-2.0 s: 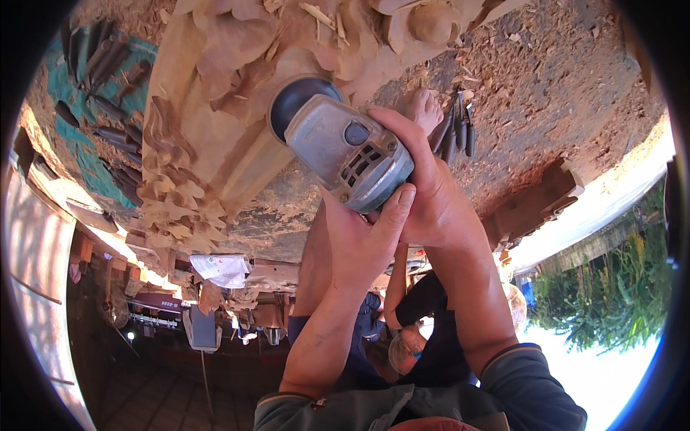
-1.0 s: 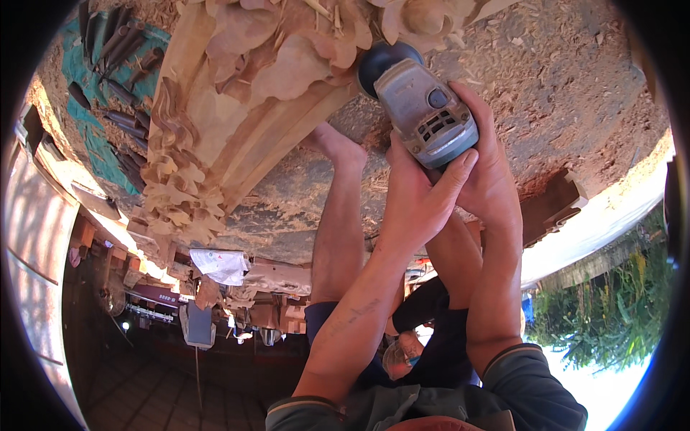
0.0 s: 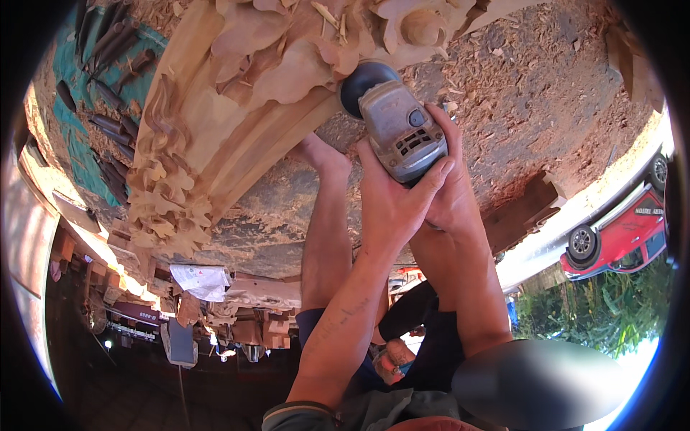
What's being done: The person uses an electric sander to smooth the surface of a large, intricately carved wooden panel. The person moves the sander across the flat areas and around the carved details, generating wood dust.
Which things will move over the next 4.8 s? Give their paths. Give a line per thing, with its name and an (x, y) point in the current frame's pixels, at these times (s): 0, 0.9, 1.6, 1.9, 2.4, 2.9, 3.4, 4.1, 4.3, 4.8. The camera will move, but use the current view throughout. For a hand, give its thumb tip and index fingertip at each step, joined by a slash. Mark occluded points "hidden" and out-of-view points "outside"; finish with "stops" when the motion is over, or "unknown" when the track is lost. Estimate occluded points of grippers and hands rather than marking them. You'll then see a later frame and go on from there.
gray electric sander with black round pad: (397, 127) (380, 145) (386, 140) (414, 143) (371, 150) (357, 145) (406, 123) (408, 123) (437, 122) (442, 115)
left hand: (451, 159)/(392, 130) (431, 175)/(379, 144) (447, 179)/(398, 139) (450, 182)/(401, 139) (429, 183)/(375, 147) (424, 172)/(367, 137) (461, 159)/(408, 133) (457, 165)/(404, 136) (477, 170)/(415, 117) (484, 160)/(428, 118)
right hand: (389, 183)/(430, 104) (377, 198)/(407, 126) (384, 176)/(430, 120) (394, 188)/(439, 126) (379, 193)/(402, 120) (376, 180)/(386, 115) (404, 181)/(429, 96) (398, 175)/(444, 104) (425, 176)/(474, 110) (426, 165)/(478, 95)

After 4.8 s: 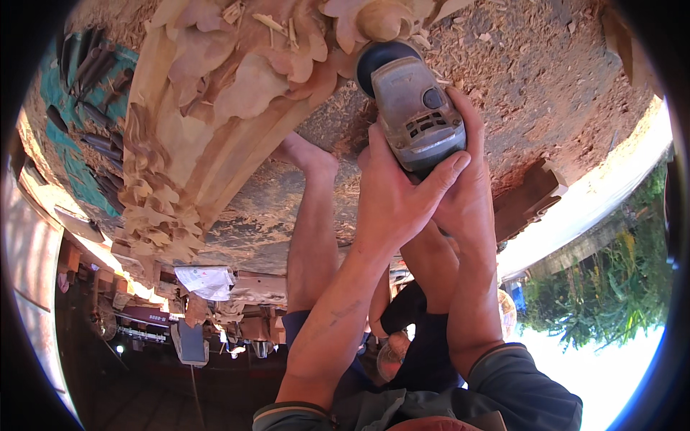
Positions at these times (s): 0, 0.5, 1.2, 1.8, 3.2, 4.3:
gray electric sander with black round pad: (415, 112) (367, 149) (357, 153) (344, 147) (326, 233) (613, 129)
left hand: (464, 159)/(404, 115) (424, 177)/(371, 139) (415, 185)/(359, 151) (404, 184)/(352, 146) (368, 293)/(387, 285) (429, 149)/(406, 137)
right hand: (398, 169)/(455, 87) (366, 198)/(399, 117) (355, 202)/(378, 125) (336, 196)/(369, 107) (287, 374)/(300, 299) (602, 155)/(605, 110)

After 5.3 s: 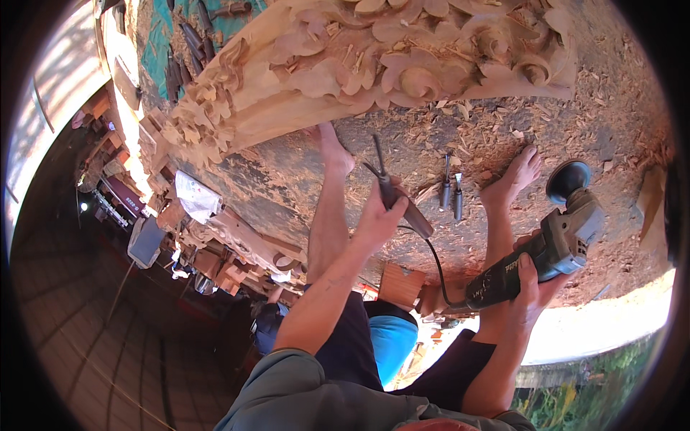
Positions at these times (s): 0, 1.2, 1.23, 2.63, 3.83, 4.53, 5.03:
gray electric sander with black round pad: (548, 248) (515, 240) (519, 241) (531, 248) (361, 222) (248, 148) (270, 142)
pair of gray-handled chisels: (452, 194) (452, 194) (452, 194) (430, 195) hidden hidden hidden
left hand: (398, 193)/(393, 176) (326, 111)/(321, 93) (366, 134)/(360, 115) (439, 191)/(430, 180) (193, 101)/(205, 89) (210, 165)/(252, 145) (259, 164)/(293, 138)
right hand: (526, 254)/(569, 230) (476, 247)/(546, 233) (481, 248)/(549, 235) (515, 251)/(551, 223) (325, 245)/(409, 201) (270, 176)/(263, 123) (274, 177)/(271, 125)

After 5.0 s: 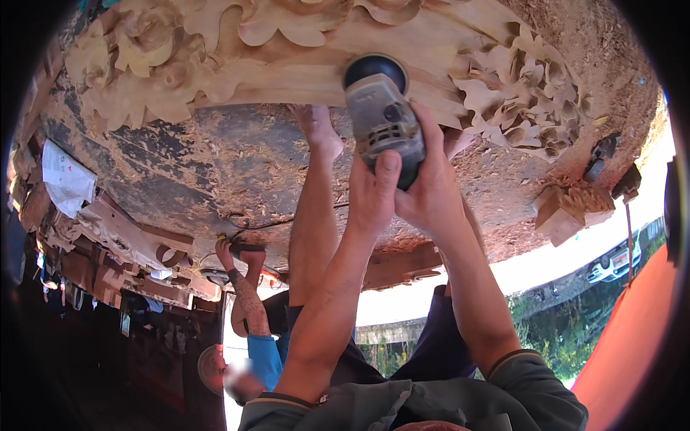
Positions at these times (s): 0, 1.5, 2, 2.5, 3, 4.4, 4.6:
gray electric sander with black round pad: (383, 119) (423, 97) (441, 76) (431, 101) (423, 96) (386, 95) (397, 89)
left hand: (392, 152)/(388, 120) (441, 134)/(424, 117) (457, 108)/(433, 92) (473, 128)/(424, 86) (446, 134)/(397, 94) (431, 122)/(387, 89) (439, 112)/(401, 84)
right hand: (377, 170)/(413, 104) (406, 149)/(454, 79) (430, 121)/(469, 64) (416, 149)/(456, 89) (402, 146)/(450, 88) (389, 158)/(415, 77) (404, 146)/(430, 66)

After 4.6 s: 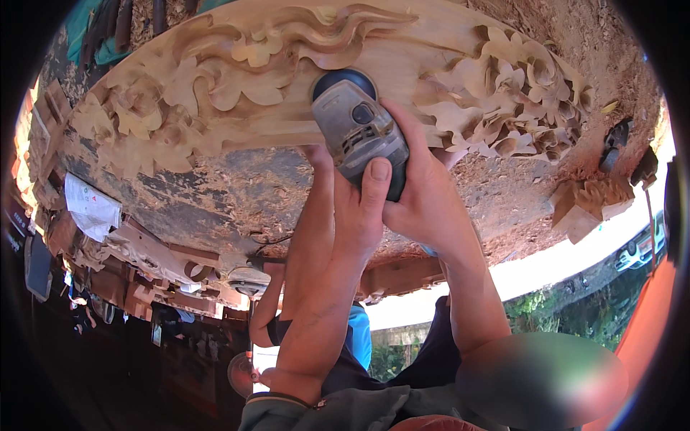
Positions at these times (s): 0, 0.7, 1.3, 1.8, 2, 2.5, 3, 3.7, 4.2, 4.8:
gray electric sander with black round pad: (358, 131) (339, 130) (381, 125) (386, 147) (384, 155) (463, 142) (428, 145) (447, 127) (452, 135) (434, 138)
left hand: (391, 155)/(368, 121) (352, 156)/(345, 126) (405, 169)/(379, 135) (411, 188)/(386, 153) (410, 187)/(379, 155) (492, 190)/(456, 148) (468, 191)/(418, 153) (466, 179)/(430, 139) (465, 184)/(431, 147) (504, 200)/(430, 138)
right hand: (372, 184)/(389, 101) (354, 183)/(366, 99) (365, 178)/(410, 108) (374, 191)/(421, 133) (376, 203)/(419, 140) (434, 190)/(493, 133) (413, 201)/(459, 124) (433, 180)/(481, 112) (434, 185)/(485, 119) (407, 202)/(450, 122)

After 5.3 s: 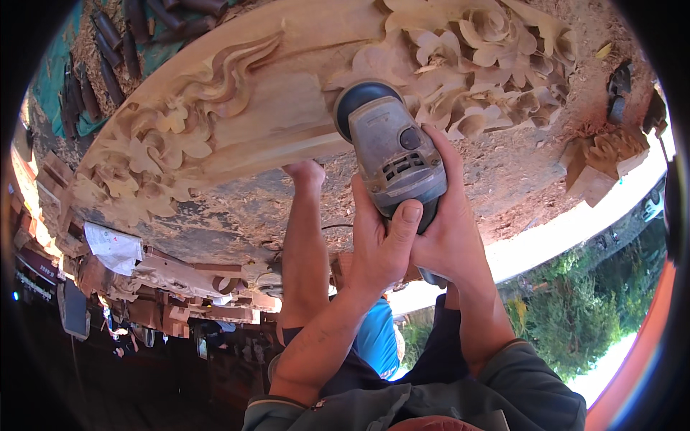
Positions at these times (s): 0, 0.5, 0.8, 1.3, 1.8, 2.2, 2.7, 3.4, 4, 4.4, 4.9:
gray electric sander with black round pad: (395, 156) (421, 151) (389, 142) (383, 143) (410, 129) (408, 136) (441, 228) (402, 182) (412, 164) (395, 175) (407, 171)
left hand: (417, 203)/(395, 167) (447, 208)/(414, 159) (414, 199)/(390, 149) (403, 195)/(383, 146) (448, 194)/(401, 140) (446, 199)/(408, 154) (454, 267)/(427, 228) (428, 230)/(388, 169) (429, 217)/(397, 169) (412, 224)/(371, 179) (428, 226)/(387, 172)
right hand: (382, 220)/(426, 130) (396, 211)/(452, 129) (378, 201)/(428, 117) (375, 202)/(420, 118) (390, 187)/(444, 101) (393, 196)/(446, 114) (408, 264)/(466, 218) (386, 241)/(439, 172) (397, 227)/(446, 161) (386, 241)/(432, 163) (384, 236)/(436, 165)

